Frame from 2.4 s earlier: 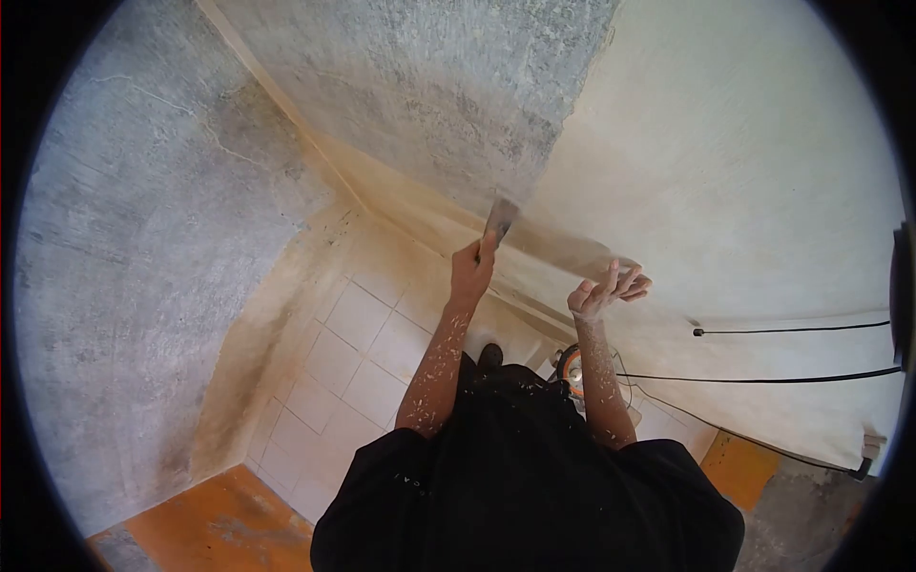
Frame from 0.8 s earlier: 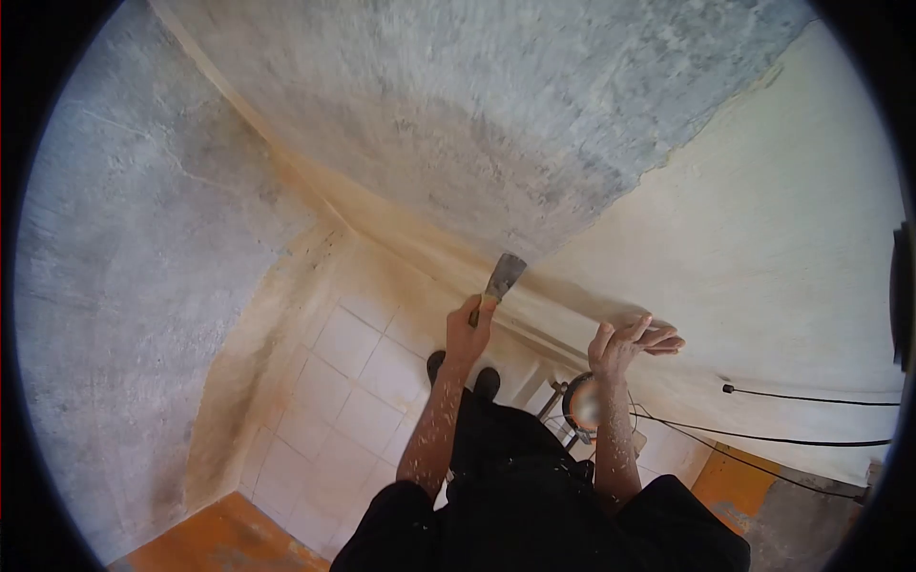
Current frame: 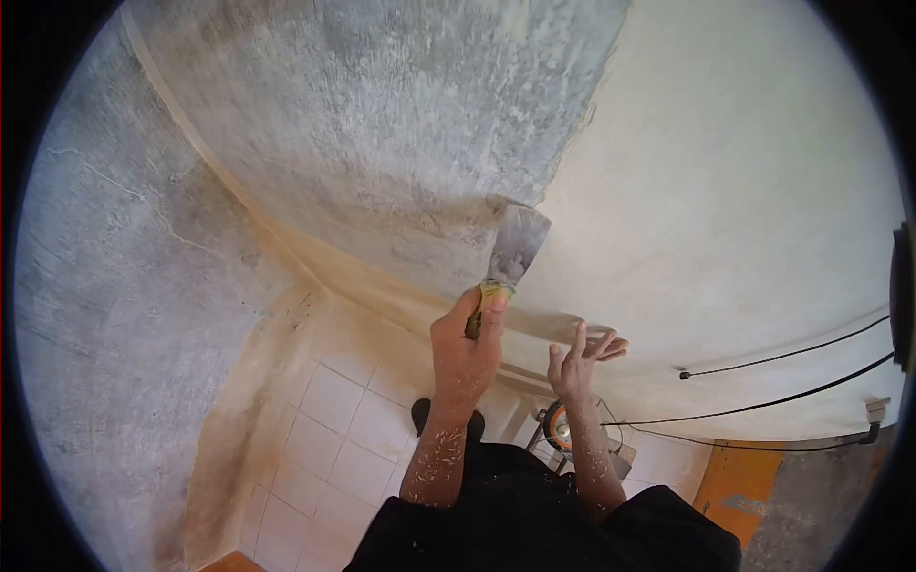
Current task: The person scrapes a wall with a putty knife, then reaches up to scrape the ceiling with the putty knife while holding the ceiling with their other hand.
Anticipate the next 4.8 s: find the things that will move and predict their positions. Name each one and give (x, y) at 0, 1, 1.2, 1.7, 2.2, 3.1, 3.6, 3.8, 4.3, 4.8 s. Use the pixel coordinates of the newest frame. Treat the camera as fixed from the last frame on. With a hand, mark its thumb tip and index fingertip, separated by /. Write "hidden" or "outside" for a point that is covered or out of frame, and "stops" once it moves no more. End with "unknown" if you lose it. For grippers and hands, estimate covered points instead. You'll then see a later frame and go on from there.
putty knife with green handle: (504, 272) outside hidden hidden hidden (342, 181) (236, 85) (243, 103) (240, 47) (222, 68)
left hand: (494, 300)/(496, 307) outside/(590, 43) unknown
right hand: (555, 346)/(584, 323) (619, 323)/(650, 296) (624, 319)/(654, 292) (626, 319)/(655, 292) (621, 318)/(662, 293) (575, 340)/(579, 309) (451, 244)/(440, 254) (434, 224)/(421, 237) (464, 226)/(431, 231) (475, 224)/(430, 233)

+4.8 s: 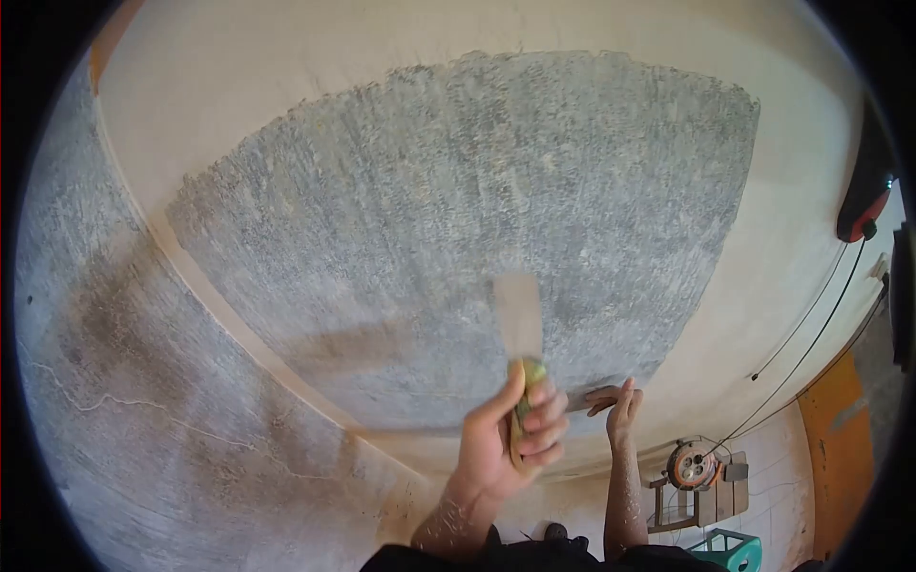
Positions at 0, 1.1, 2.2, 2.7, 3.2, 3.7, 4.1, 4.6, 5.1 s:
putty knife with green handle: (525, 357) (559, 353) (429, 323) (459, 462) (456, 452) (443, 454) (430, 454) (407, 449) (401, 449)
left hand: (504, 361)/(528, 395) (578, 350)/(563, 392) (418, 321)/(444, 357) (451, 460)/(464, 464) (453, 450)/(458, 454) (441, 450)/(442, 454) (429, 452)/(427, 454) (407, 449)/(408, 454) (397, 446)/(399, 450)
right hand: (633, 379)/(592, 397) (635, 377)/(593, 398) (636, 375)/(592, 398) (607, 387)/(576, 406) (596, 389)/(569, 409) (594, 394)/(568, 408) (540, 412)/(519, 418) (528, 411)/(511, 415) (528, 405)/(508, 416)

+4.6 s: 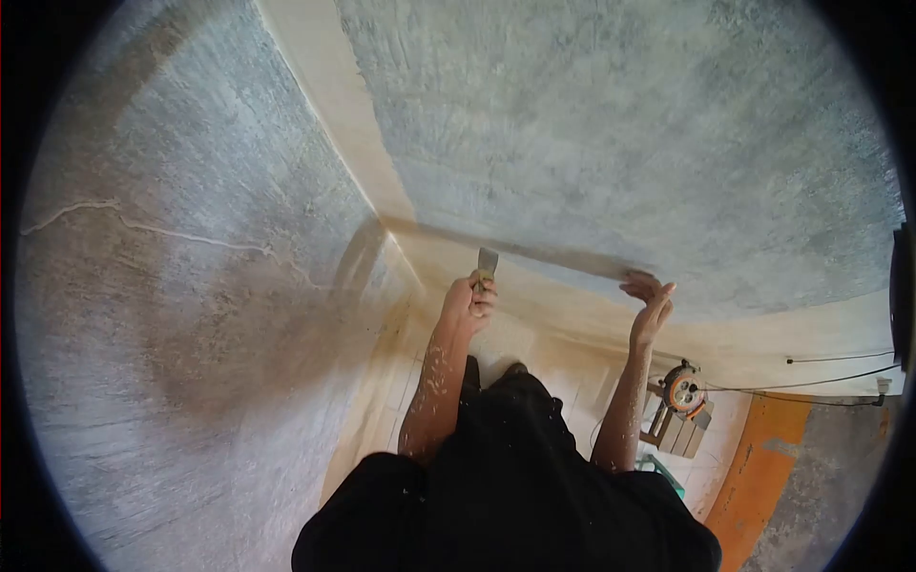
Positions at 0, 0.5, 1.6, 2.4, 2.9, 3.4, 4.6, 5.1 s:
putty knife with green handle: (484, 272) (466, 267) (510, 283) (572, 303) (599, 316) (622, 321) (627, 326) (607, 322)
left hand: (480, 272)/(485, 279) (459, 262)/(465, 268) (505, 279)/(509, 288) (564, 302)/(572, 311) (592, 312)/(603, 323) (614, 320)/(624, 329) (623, 323)/(630, 331) (620, 340)/(598, 316)
right hand: (673, 287)/(633, 276) (675, 280)/(631, 276) (679, 280)/(631, 275) (709, 297)/(668, 293) (697, 301)/(676, 304) (691, 302)/(677, 309) (692, 302)/(676, 311) (698, 304)/(679, 318)

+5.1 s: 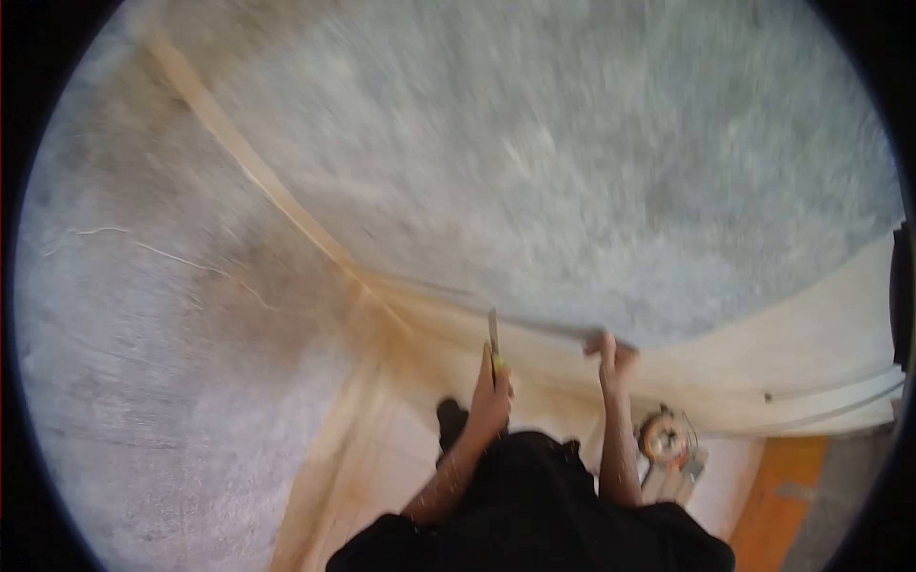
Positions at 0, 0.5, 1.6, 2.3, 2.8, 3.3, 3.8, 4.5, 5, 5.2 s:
putty knife with green handle: (495, 350) (244, 25) (141, 90) (128, 90) (129, 76) (119, 74) (117, 74) (118, 74) (121, 68) (122, 66)
left hand: (505, 369)/(489, 345) (254, 74)/(245, 52) (135, 106)/(149, 83) (123, 101)/(136, 81) (126, 89)/(133, 71) (114, 90)/(124, 72) (113, 90)/(126, 74) (111, 90)/(123, 73) (117, 85)/(128, 69) (117, 82)/(128, 64)
right hand: (609, 332)/(592, 349) (607, 332)/(589, 349) (516, 328)/(516, 309) (443, 244)/(476, 218) (441, 248)/(474, 222) stops

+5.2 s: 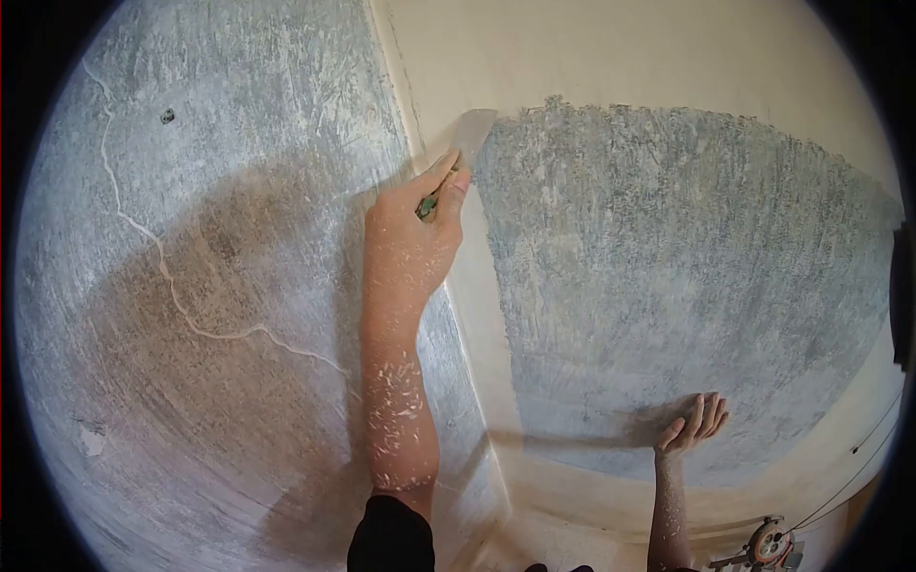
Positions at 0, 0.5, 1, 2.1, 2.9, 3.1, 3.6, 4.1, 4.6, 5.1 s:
putty knife with green handle: (458, 160) (457, 170) (457, 158) (459, 159) (478, 159) (482, 160) (467, 150) (460, 151) (487, 174) (502, 164)
left hand: (465, 179)/(450, 163) (468, 176)/(451, 164) (466, 175)/(448, 160) (469, 180)/(450, 160) (488, 178)/(467, 162) (487, 175)/(465, 152) (477, 166)/(459, 151) (474, 173)/(450, 161) (495, 190)/(475, 172) (515, 192)/(492, 171)

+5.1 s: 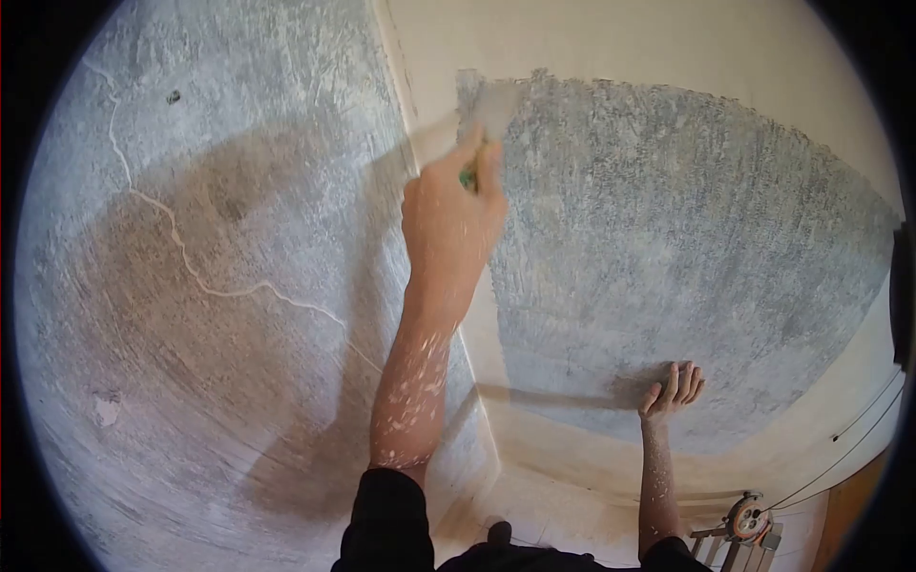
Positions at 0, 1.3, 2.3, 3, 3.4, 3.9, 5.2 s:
putty knife with green handle: (487, 132) (477, 115) (484, 118) (500, 129) (508, 122) (531, 133) (530, 224)
left hand: (497, 157)/(478, 137) (496, 137)/(476, 121) (497, 140)/(479, 119) (513, 146)/(494, 128) (518, 151)/(502, 134) (539, 140)/(518, 121) (538, 251)/(500, 215)

